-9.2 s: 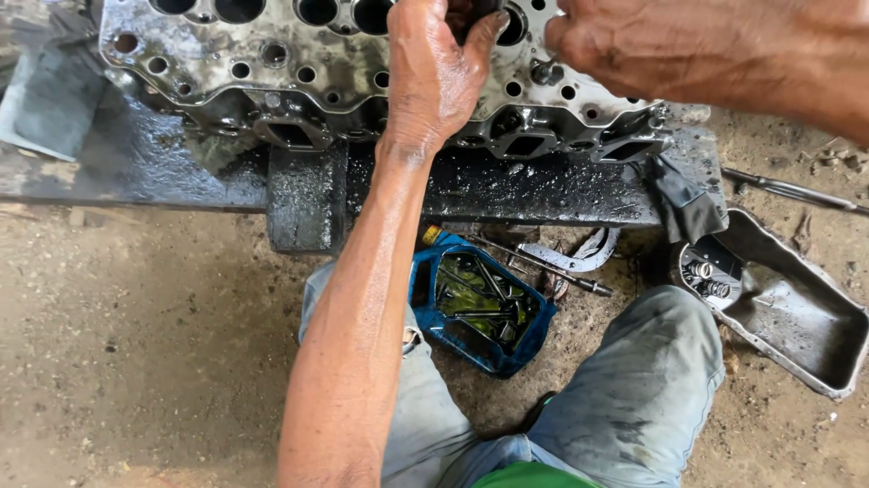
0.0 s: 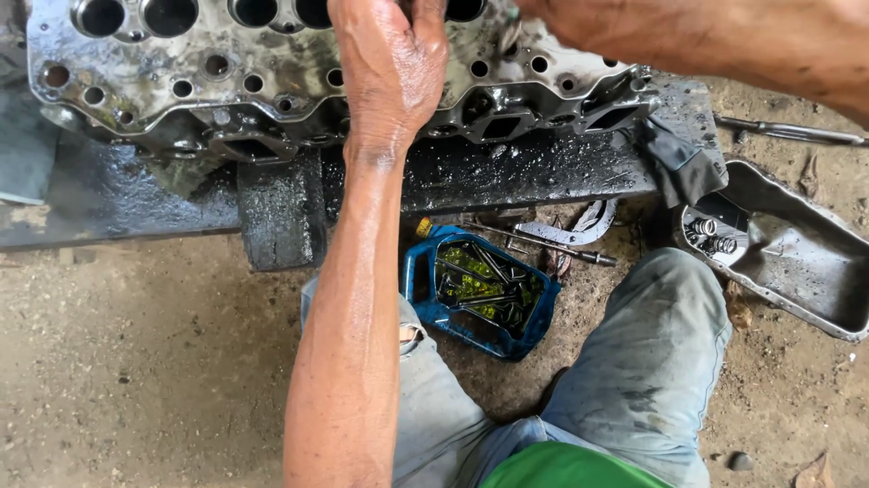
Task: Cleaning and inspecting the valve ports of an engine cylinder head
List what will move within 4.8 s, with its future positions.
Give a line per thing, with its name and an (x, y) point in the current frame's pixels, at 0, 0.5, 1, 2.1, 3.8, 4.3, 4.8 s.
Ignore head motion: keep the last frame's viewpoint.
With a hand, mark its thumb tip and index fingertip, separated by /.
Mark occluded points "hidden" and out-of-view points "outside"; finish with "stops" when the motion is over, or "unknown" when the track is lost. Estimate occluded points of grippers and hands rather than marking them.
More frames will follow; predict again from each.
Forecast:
small cleaning brush: hidden (495, 259) hidden hidden hidden (479, 286) (479, 286)

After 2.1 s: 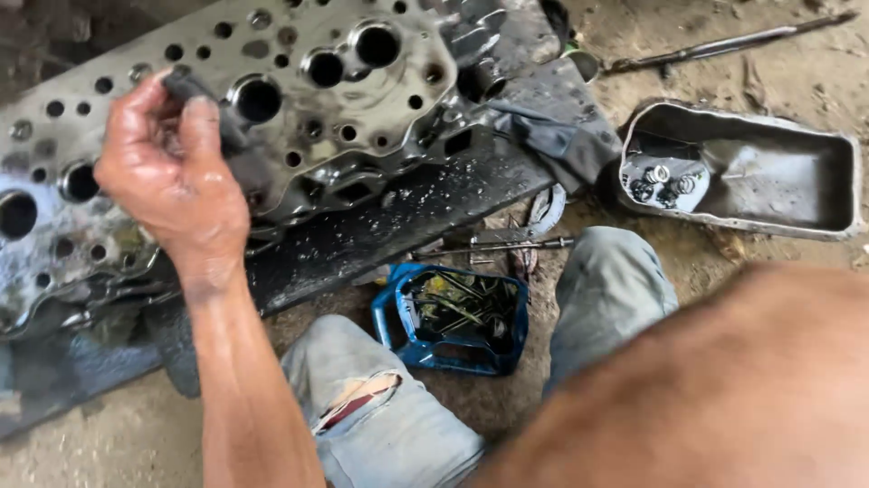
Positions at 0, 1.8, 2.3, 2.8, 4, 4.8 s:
black rubber hose valve-lapping tool: (204, 108) hidden (390, 27) (401, 57) (402, 56) (418, 77)

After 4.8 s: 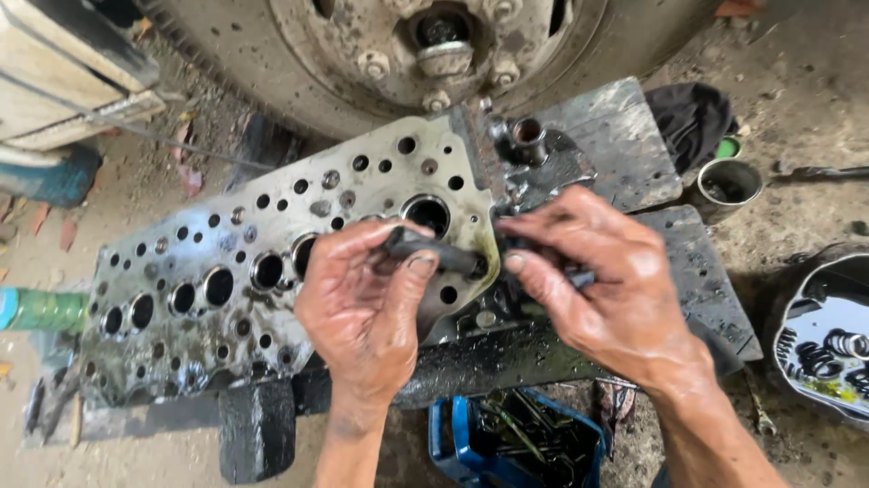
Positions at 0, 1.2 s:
black rubber hose valve-lapping tool: (434, 251) (458, 222)
left hand: (431, 263)/(387, 229) (487, 273)/(441, 197)
right hand: (514, 257)/(506, 232) (485, 273)/(481, 259)

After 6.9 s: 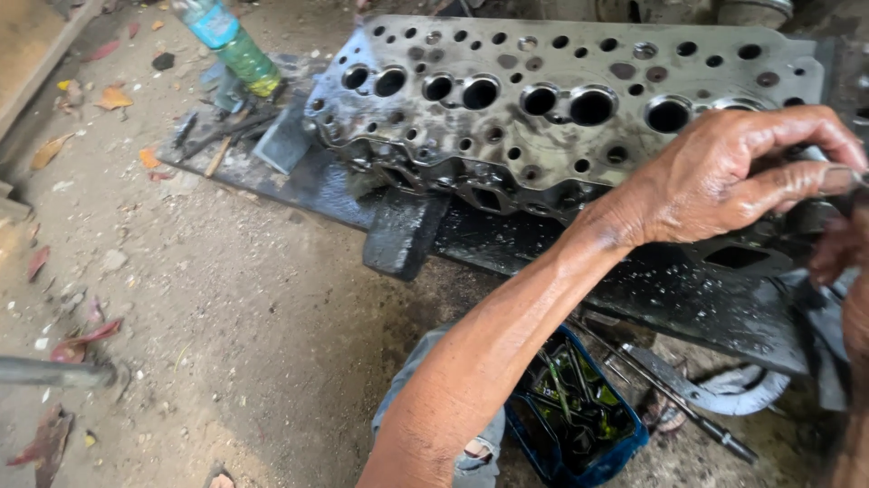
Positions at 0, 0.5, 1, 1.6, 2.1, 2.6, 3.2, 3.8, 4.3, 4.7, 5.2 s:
black rubber hose valve-lapping tool: (845, 198) (793, 152) (781, 140) (775, 135) (787, 132) (771, 148) (783, 136) (785, 160) (769, 152) (767, 144) (784, 148)
left hand: (837, 185)/(857, 179) (807, 148)/(817, 136) (805, 139)/(770, 131) (804, 150)/(800, 122) (812, 152)/(790, 141) (827, 169)/(784, 152) (823, 168)/(825, 124) (780, 168)/(835, 136) (797, 160)/(789, 131) (802, 168)/(719, 162) (793, 175)/(817, 112)
right hand: (868, 220)/(824, 241) (819, 189)/(807, 174) outside (814, 201)/(811, 200) (754, 202)/(755, 186) (792, 208)/(808, 187) (806, 217)/(804, 194) (800, 234)/(802, 203) (805, 230)/(812, 203) (811, 230)/(816, 205) (812, 233)/(819, 206)

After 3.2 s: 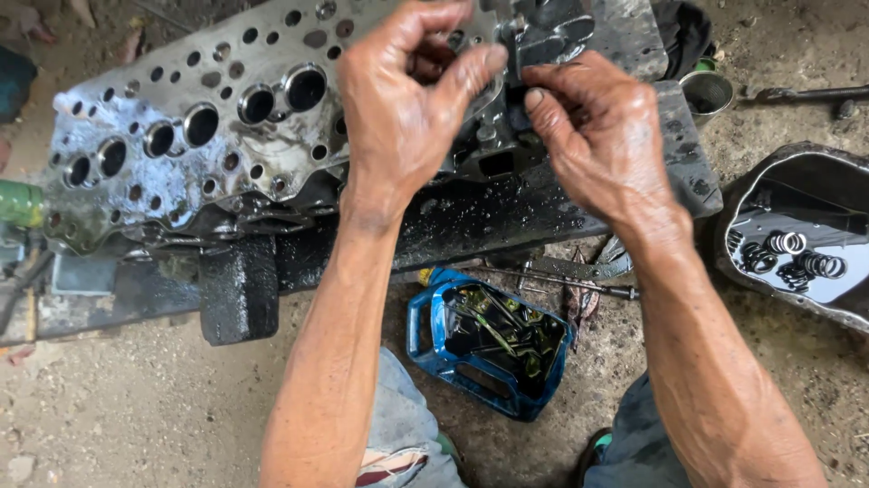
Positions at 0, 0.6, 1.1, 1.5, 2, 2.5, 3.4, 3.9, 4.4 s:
black rubber hose valve-lapping tool: (448, 49) (465, 69) (452, 68) (445, 62) (451, 61) (469, 78) (452, 62) (458, 84) (446, 66)
left hand: (499, 60)/(467, 24) (470, 76)/(480, 31) (479, 61)/(451, 42) (486, 68)/(419, 98) (473, 81)/(453, 16) (483, 69)/(471, 34) (477, 74)/(452, 21) (473, 68)/(466, 45) (468, 70)/(448, 60)
right hand: (534, 100)/(524, 80) (538, 117)/(527, 89) (542, 111)/(535, 84) (548, 107)/(541, 83) (551, 109)/(546, 81) (551, 112)/(544, 86) (548, 115)/(542, 93) (547, 117)/(541, 95) (544, 106)/(543, 79)

